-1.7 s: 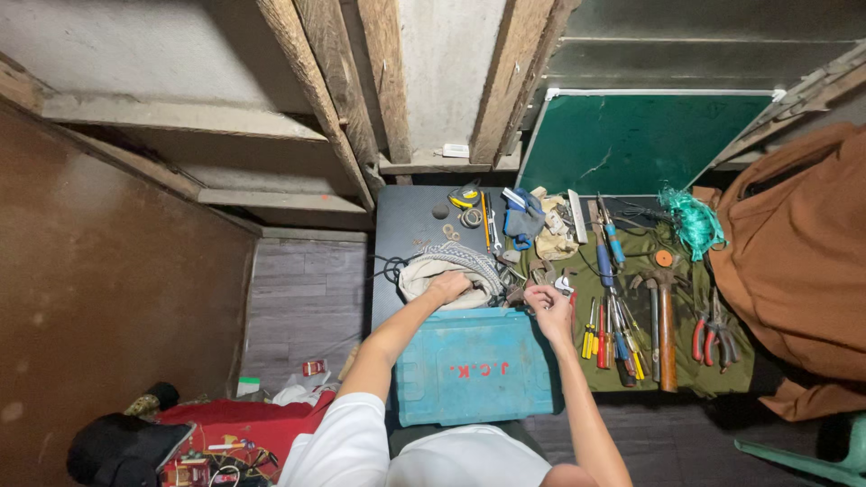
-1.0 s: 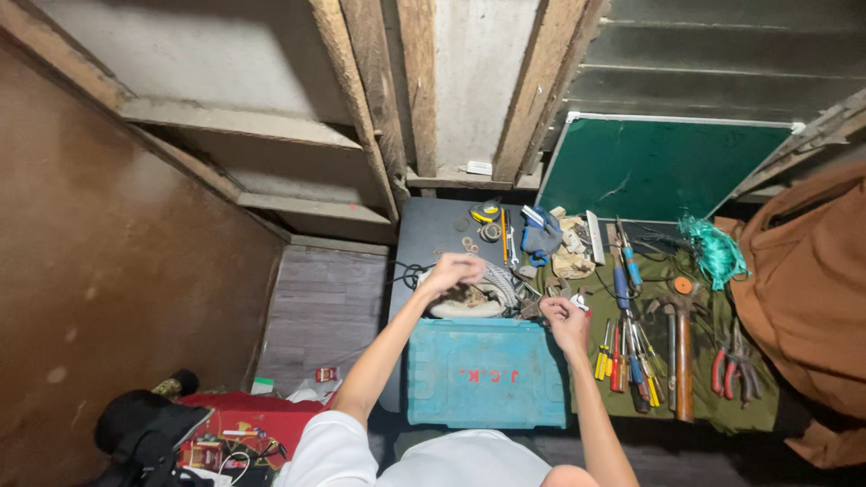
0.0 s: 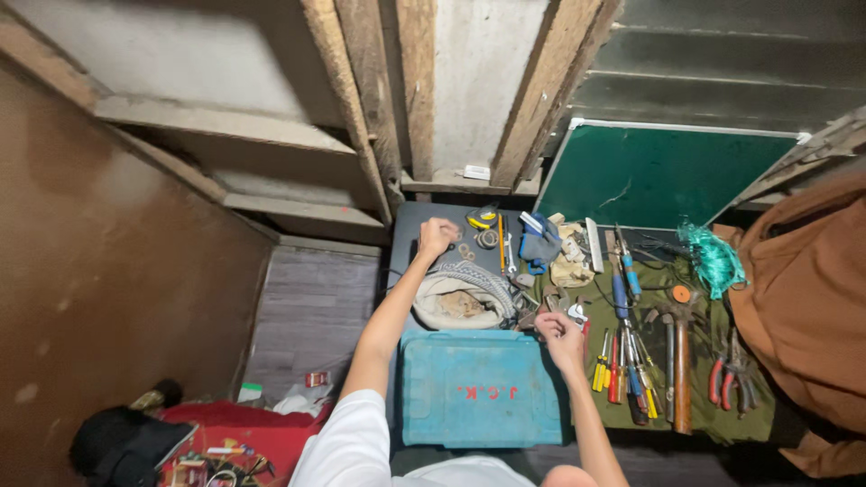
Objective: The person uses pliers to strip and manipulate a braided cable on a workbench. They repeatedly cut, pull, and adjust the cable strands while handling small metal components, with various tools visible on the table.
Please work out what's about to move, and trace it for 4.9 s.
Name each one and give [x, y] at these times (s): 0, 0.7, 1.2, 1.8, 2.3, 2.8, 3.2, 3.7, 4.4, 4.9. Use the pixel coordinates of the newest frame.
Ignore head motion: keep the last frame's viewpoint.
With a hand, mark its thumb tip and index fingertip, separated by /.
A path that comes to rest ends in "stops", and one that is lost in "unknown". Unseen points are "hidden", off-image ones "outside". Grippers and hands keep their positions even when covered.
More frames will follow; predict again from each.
small rusty screw: hidden hidden hidden [476, 247] [433, 236] [422, 263] hidden hidden hidden hidden
small rusty screw: hidden hidden hidden hidden hidden hidden hidden hidden [483, 256] [448, 223]
left hand: [455, 232]/[460, 227] [476, 259]/[474, 258] [475, 302]/[473, 303] [470, 252]/[477, 250] [432, 238]/[431, 237] [420, 256]/[421, 256] [433, 256]/[430, 256] [466, 313]/[470, 312] [482, 267]/[485, 260] [439, 230]/[446, 217]
right hand: [538, 321]/[537, 317] [552, 323]/[552, 320] [551, 321]/[551, 320] [542, 313]/[542, 309] [528, 315]/[529, 314] [551, 330]/[551, 328] [549, 327]/[549, 324] [548, 324]/[546, 319] [534, 313]/[534, 310] [488, 282]/[482, 281]

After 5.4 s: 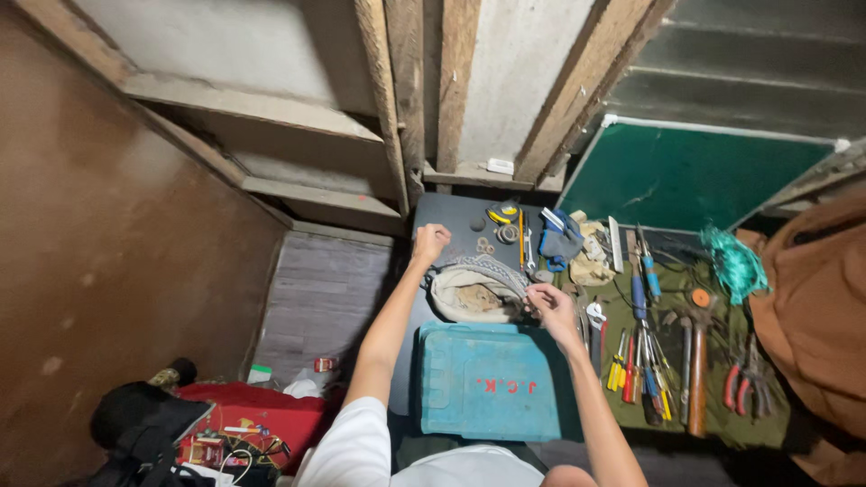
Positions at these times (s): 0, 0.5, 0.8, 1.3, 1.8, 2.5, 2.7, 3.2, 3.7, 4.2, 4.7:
small rusty screw: hidden hidden hidden hidden [497, 279] [474, 226] [466, 221] [450, 228] [441, 245] hidden hidden
left hand: [447, 236]/[450, 233] [445, 250]/[450, 249] [472, 255]/[472, 252] [490, 294]/[491, 294] [498, 278]/[496, 276] [464, 228]/[472, 221] [457, 223]/[467, 219] [448, 228]/[450, 223] [440, 243]/[443, 239] [487, 285]/[491, 283] [496, 292]/[496, 288]
right hand: [532, 294]/[527, 292] [551, 305]/[546, 303] [552, 304]/[546, 302] [557, 305]/[551, 302] [560, 302]/[555, 299] [533, 296]/[528, 294] [532, 296]/[527, 294] [535, 298]/[530, 296] [550, 306]/[545, 304] [551, 306]/[546, 304] [560, 304]/[555, 301]

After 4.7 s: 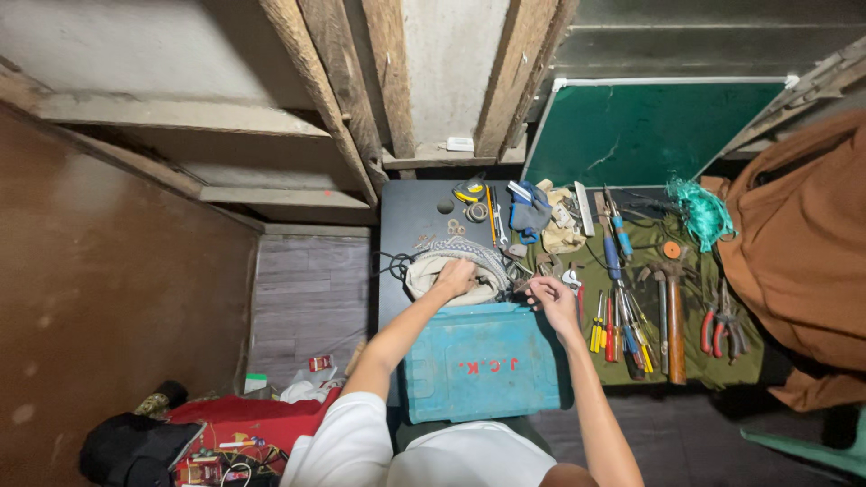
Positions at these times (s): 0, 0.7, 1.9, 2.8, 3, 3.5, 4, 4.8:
small metal washer: hidden hidden hidden hidden [476, 219] [471, 199] [475, 228] hidden
left hand: [472, 281]/[471, 276] [422, 221]/[429, 208] [447, 266]/[446, 262] [470, 257]/[466, 255] [473, 224]/[470, 218] [466, 200]/[470, 189] [478, 222]/[477, 221] [464, 238]/[461, 242]
right hand: [535, 285]/[530, 283] [507, 277]/[503, 275] [531, 286]/[527, 283] [542, 284]/[538, 280] [538, 283]/[533, 280] [535, 279]/[530, 276] [551, 288]/[547, 285] [542, 283]/[536, 281]

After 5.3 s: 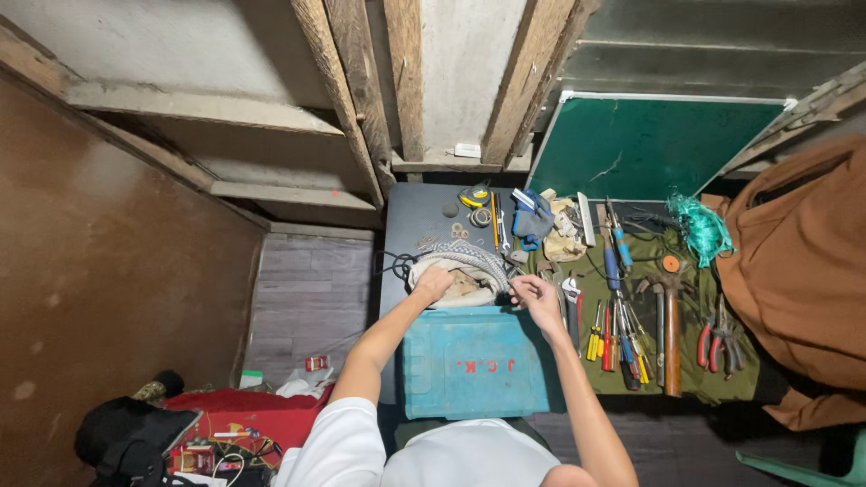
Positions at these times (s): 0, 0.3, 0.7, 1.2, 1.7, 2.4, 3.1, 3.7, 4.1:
small metal bolt: hidden hidden [464, 246] [472, 238] [483, 239] hidden hidden hidden hidden
small metal bolt: hidden hidden hidden hidden hidden hidden [471, 241] [487, 236] [485, 221]
left hand: [444, 290]/[445, 285] [452, 278]/[447, 282] [460, 251]/[463, 242] [465, 243]/[467, 233] [441, 253]/[440, 247] [443, 286]/[445, 287] [466, 244]/[469, 237] [469, 242]/[470, 233] [452, 245]/[451, 237]
right hand: [517, 285]/[512, 283] [520, 287]/[516, 284] [506, 266]/[501, 262] [477, 244]/[472, 241] [480, 234]/[488, 237] [487, 238]/[494, 238] [526, 263]/[526, 261] [497, 240]/[489, 237] [486, 221]/[486, 220]

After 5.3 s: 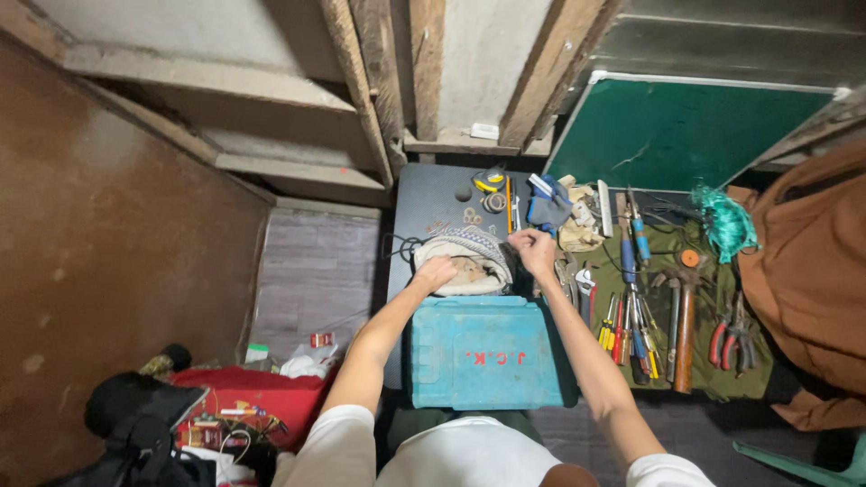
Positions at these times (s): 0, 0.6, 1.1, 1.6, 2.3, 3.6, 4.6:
left hand: [450, 272]/[449, 274] [456, 273]/[454, 275] [494, 223]/[500, 212] [498, 225]/[499, 214] [445, 257]/[442, 255] [464, 265]/[468, 263] [481, 281]/[491, 268]
right hand: [512, 238]/[515, 237] [543, 247]/[544, 247] [534, 238]/[531, 234] [513, 222]/[506, 215] [495, 221]/[498, 223] [535, 260]/[537, 260] [515, 277]/[500, 252]

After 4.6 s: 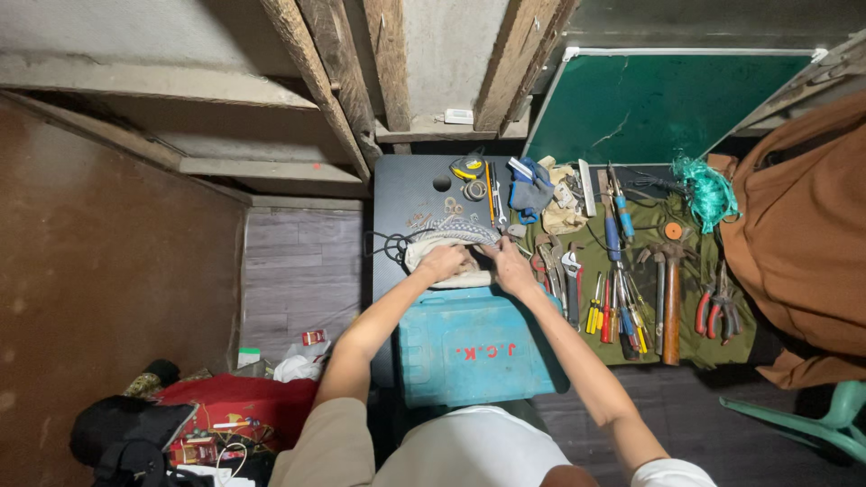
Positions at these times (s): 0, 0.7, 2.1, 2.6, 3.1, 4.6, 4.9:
left hand: [464, 272]/[473, 257] [461, 257]/[469, 251] [407, 203]/[409, 199] [423, 208]/[425, 204] [469, 257]/[471, 255] [423, 255]/[421, 248] [458, 264]/[461, 262]
right hand: [499, 266]/[481, 242] [505, 267]/[490, 254] [501, 247]/[493, 244] [534, 262]/[526, 258] [521, 254]/[514, 252] [456, 200]/[455, 201] [469, 203]/[463, 201]

